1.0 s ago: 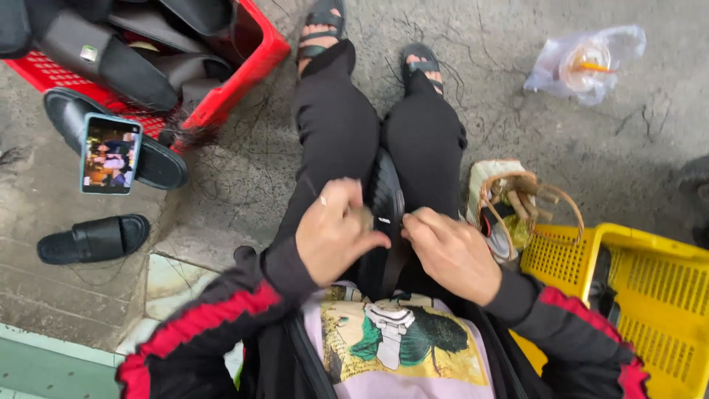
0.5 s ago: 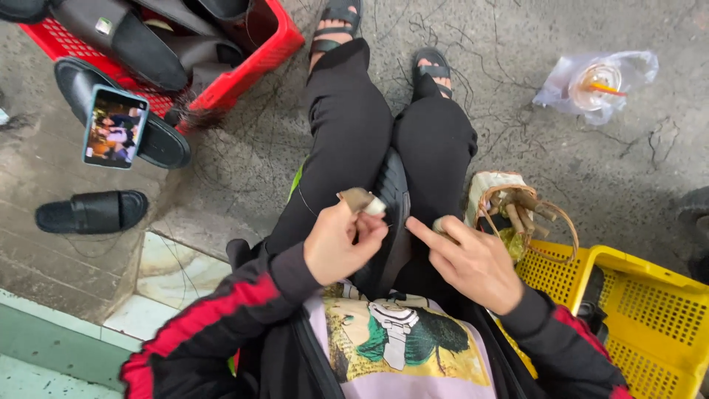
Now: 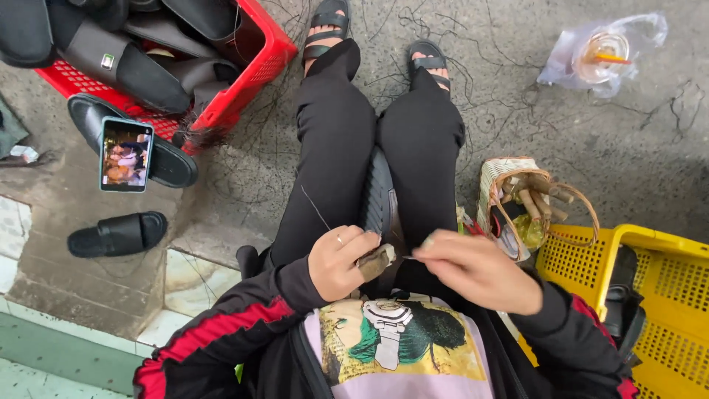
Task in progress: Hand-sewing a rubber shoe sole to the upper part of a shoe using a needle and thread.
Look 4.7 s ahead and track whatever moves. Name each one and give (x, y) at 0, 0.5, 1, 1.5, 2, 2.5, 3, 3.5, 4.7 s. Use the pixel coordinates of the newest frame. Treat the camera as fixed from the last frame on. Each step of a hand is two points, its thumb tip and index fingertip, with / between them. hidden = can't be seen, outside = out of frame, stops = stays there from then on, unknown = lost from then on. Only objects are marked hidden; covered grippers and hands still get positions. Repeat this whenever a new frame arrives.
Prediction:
sewing awl with metal needle: (414, 257) (407, 228) (424, 231) (409, 233) (415, 241) (428, 246) (426, 211) hidden hidden
black sewing thread: (318, 212) (310, 204) (309, 204) (309, 209) (305, 207) (302, 185) (299, 160) (301, 185) (309, 201)
left hand: (390, 249)/(383, 254) (380, 242)/(372, 250) (391, 240)/(379, 239) (385, 247)/(374, 250) (378, 249)/(367, 236) (361, 143)/(379, 179) (362, 209)/(360, 172) (382, 228)/(372, 191) (382, 243)/(378, 246)
right hand: (448, 250)/(435, 243) (426, 240)/(412, 228) (450, 243)/(433, 232) (425, 239)/(414, 231) (410, 257)/(413, 211) (409, 229)/(397, 226) (425, 222)/(394, 209) (413, 225)/(392, 211) (453, 242)/(445, 228)

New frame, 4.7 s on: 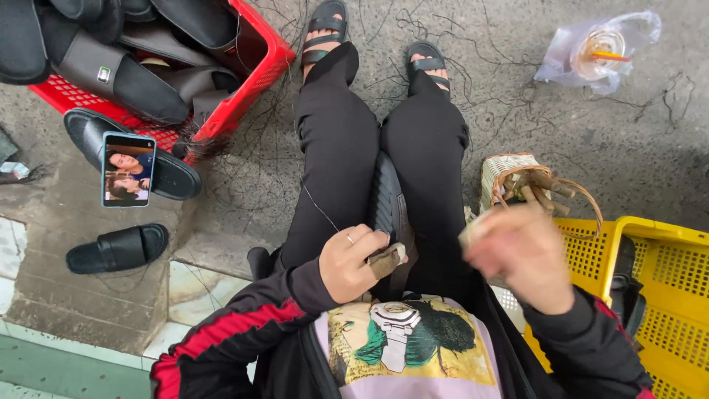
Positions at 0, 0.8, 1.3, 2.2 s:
sewing awl with metal needle: hidden (440, 264) (427, 260) (439, 227)
black sewing thread: (323, 214) (312, 209) (318, 201) (328, 187)
left hand: (399, 252)/(395, 255) (394, 240)/(377, 244) (365, 120)/(390, 160) (391, 257)/(379, 214)
right hand: (469, 248)/(462, 235) (430, 248)/(419, 246) (417, 232)/(404, 228) (441, 240)/(407, 228)

